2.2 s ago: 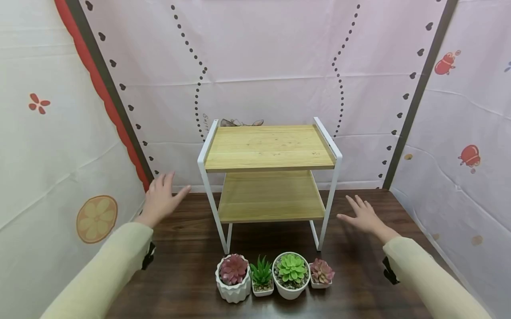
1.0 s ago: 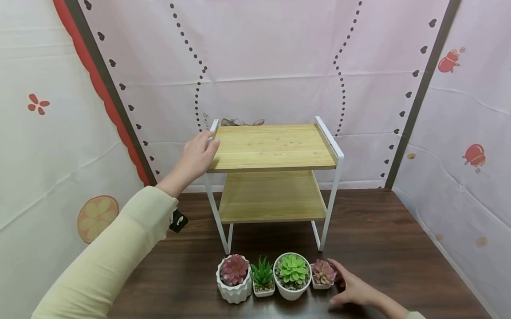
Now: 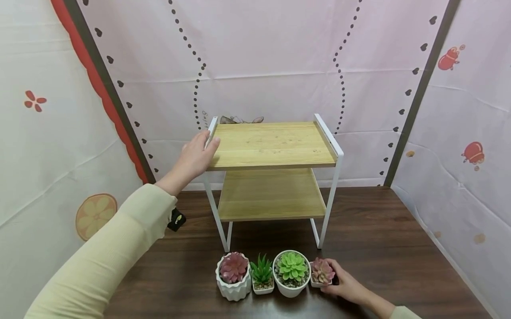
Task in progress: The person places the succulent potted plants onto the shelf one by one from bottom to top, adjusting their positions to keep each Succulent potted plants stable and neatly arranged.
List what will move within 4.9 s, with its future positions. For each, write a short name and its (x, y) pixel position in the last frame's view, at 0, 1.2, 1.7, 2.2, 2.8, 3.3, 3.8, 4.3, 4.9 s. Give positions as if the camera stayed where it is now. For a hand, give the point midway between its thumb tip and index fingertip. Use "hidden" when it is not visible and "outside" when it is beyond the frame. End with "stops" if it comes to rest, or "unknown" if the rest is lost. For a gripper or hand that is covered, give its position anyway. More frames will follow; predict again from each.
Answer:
small pink succulent in square white pot: (322, 273) (324, 264) (318, 235) (285, 210) (258, 199) (248, 201) stops
right hand: (309, 273) (312, 265) (309, 239) (276, 213) (251, 202) (241, 204) (238, 204) (237, 204) (249, 199)

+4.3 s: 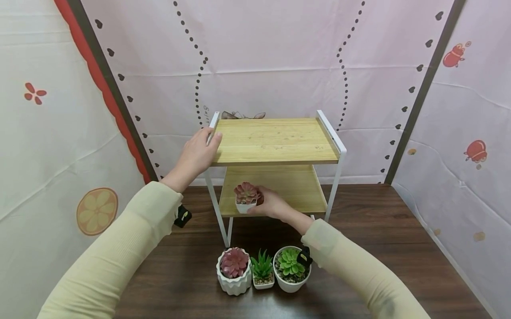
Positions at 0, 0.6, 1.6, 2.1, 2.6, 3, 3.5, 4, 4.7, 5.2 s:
green rosette succulent in round white pot: (291, 269) (291, 269) (291, 269) (291, 269) (292, 267) (292, 267) (293, 266) (296, 254) (294, 209) (293, 193)
right hand: (239, 200) (251, 195) (292, 260) (286, 261) (287, 261) (284, 261) (285, 261) (289, 248) (287, 202) (286, 185)

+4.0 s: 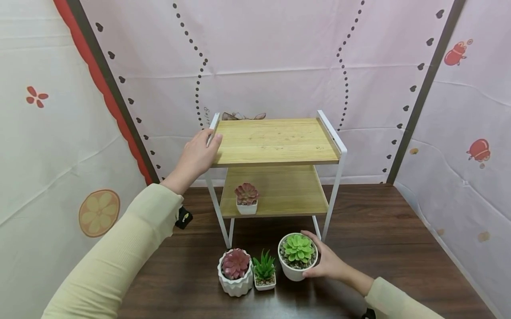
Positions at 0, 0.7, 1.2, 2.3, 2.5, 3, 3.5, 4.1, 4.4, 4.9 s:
green rosette succulent in round white pot: (298, 255) (295, 210) (294, 193) (294, 189) stops
right hand: (290, 249) (288, 202) (287, 186) (287, 181) (287, 182) (288, 182) (288, 182) (294, 193) (276, 233) (259, 266)

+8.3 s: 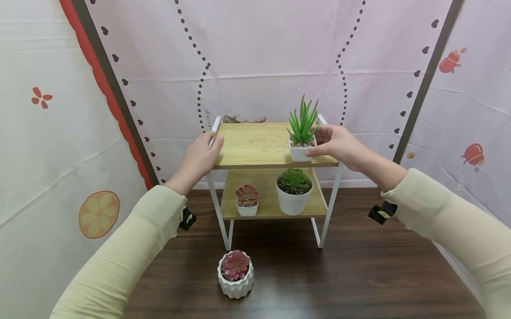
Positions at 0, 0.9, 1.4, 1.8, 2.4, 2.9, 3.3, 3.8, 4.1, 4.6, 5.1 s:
left hand: (210, 135) (210, 135) (210, 135) (211, 136) (211, 135) (202, 142) (211, 217) (220, 271) (223, 274) (225, 271) (227, 269)
right hand: (295, 144) (295, 146) (312, 122) (318, 119) (316, 132) stops

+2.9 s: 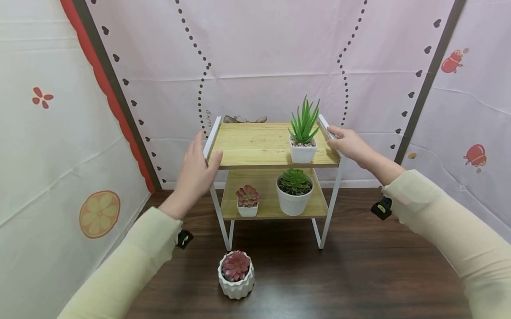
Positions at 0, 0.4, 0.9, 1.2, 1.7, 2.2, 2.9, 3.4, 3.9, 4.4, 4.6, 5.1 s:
red succulent in ribbed white pot: (236, 275) (236, 275) (236, 273) (237, 273) (237, 273) (237, 273) (238, 276) (235, 262) (237, 226) (235, 156) (239, 140) (245, 135)
left hand: (202, 142) (212, 217) (220, 271) (223, 274) (226, 271) (227, 269) (229, 271) (225, 257) (227, 219) (224, 151) (228, 134) (235, 130)

